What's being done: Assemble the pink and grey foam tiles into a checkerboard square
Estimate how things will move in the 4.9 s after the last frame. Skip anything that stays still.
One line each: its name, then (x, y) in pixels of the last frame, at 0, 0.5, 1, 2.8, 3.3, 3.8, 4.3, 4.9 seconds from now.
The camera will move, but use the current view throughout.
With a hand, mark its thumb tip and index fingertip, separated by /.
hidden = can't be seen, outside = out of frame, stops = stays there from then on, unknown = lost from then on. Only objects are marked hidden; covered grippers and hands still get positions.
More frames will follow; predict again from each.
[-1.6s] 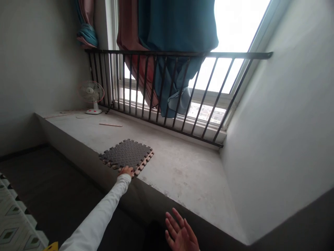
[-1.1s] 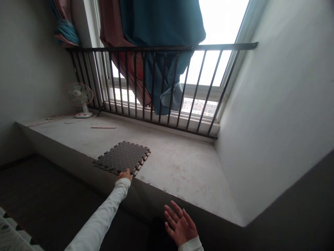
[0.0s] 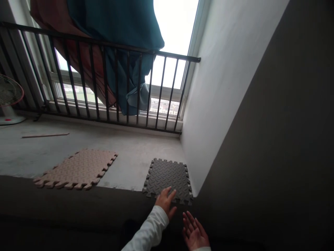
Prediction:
grey foam tile: (168, 180) (172, 178) (172, 174) hidden (170, 173) (169, 173) (170, 173) (170, 170)
pink foam tile: (79, 168) (79, 168) (79, 168) (128, 167) (131, 170) stops
left hand: (172, 210)/(173, 190) (154, 198)/(153, 190) (152, 193)/(153, 187) (144, 181)/(147, 177) (147, 183)/(150, 181) (148, 185)/(150, 183) (152, 183)/(151, 177) (155, 172)/(154, 169)
right hand: (195, 219)/(188, 212) (180, 215)/(179, 201) (181, 208)/(180, 195) unknown

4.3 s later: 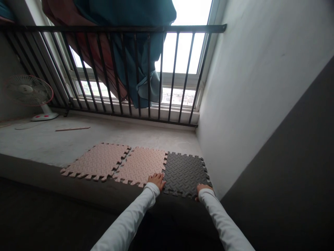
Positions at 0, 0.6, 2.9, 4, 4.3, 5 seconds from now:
pink foam tile: (98, 161) (98, 161) (96, 156) (183, 158) (184, 151) (184, 145)
left hand: (165, 181)/(164, 174) (168, 169)/(167, 165) (106, 162)/(105, 161) (154, 180)/(147, 170) unknown
right hand: (198, 204)/(197, 190) (198, 204)/(197, 190) (198, 200)/(198, 184) (177, 173)/(187, 167) (177, 162)/(186, 158) (180, 153)/(186, 150)

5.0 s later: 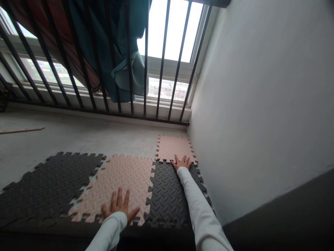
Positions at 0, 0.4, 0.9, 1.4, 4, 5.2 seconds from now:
grey foam tile: (52, 185) (52, 185) (52, 185) (52, 185) (52, 179) (140, 143)
right hand: (170, 160)/(177, 155) (170, 158)/(176, 154) (170, 158)/(177, 154) (178, 164)/(189, 159) unknown

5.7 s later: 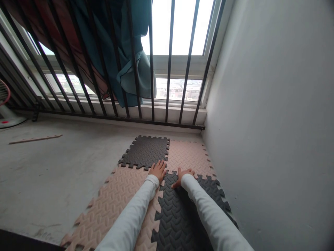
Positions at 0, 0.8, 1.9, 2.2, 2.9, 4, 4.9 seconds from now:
grey foam tile: (188, 211) (188, 211) (188, 211) (188, 211) (188, 211) (188, 211) (199, 233)
pink foam tile: (120, 208) (120, 208) (120, 208) (120, 208) (120, 208) (120, 208) (112, 222)
left hand: (166, 170)/(166, 163) (136, 167)/(127, 161) (130, 185)/(124, 172) stops
right hand: (172, 187)/(181, 166) (172, 188)/(181, 166) (157, 149)/(166, 144) (158, 148)/(166, 145) (161, 143)/(168, 139) unknown

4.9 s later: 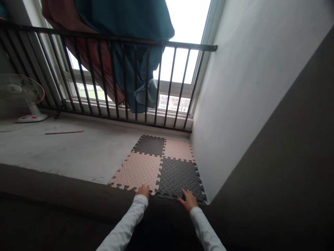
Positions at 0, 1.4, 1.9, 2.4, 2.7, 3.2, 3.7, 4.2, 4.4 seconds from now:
grey foam tile: (181, 178) hidden (179, 190) stops
pink foam tile: (138, 172) (133, 181) (135, 157) (89, 126) (122, 133) (144, 152) (144, 151) (144, 145) (143, 139)
pink foam tile: (178, 149) (178, 156) stops
grey foam tile: (150, 145) (146, 152) (151, 152) (151, 152) (151, 152) (152, 150) (152, 148) (152, 147) (152, 141)
left hand: (146, 193)/(148, 187) (143, 202)/(143, 198) (123, 158)/(121, 157) (71, 134)/(71, 135) (132, 145)/(130, 143) (154, 162)/(154, 162) (155, 163)/(154, 162) (154, 149)/(153, 149) (146, 140)/(145, 139)

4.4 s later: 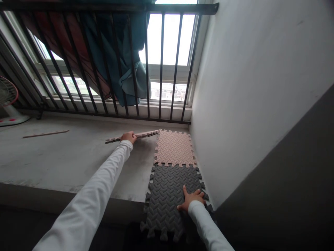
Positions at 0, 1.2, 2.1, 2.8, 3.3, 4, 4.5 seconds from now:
pink foam tile: (133, 136) (74, 174) (79, 174) (80, 173) (76, 167) (70, 171) (70, 171)
grey foam tile: (133, 138) (65, 184) hidden hidden hidden hidden hidden
left hand: (135, 137)/(134, 136) (63, 200)/(68, 200) (69, 201)/(72, 201) (71, 201)/(74, 199) (68, 188)/(70, 188) (151, 162)/(151, 160) (160, 150)/(159, 149)

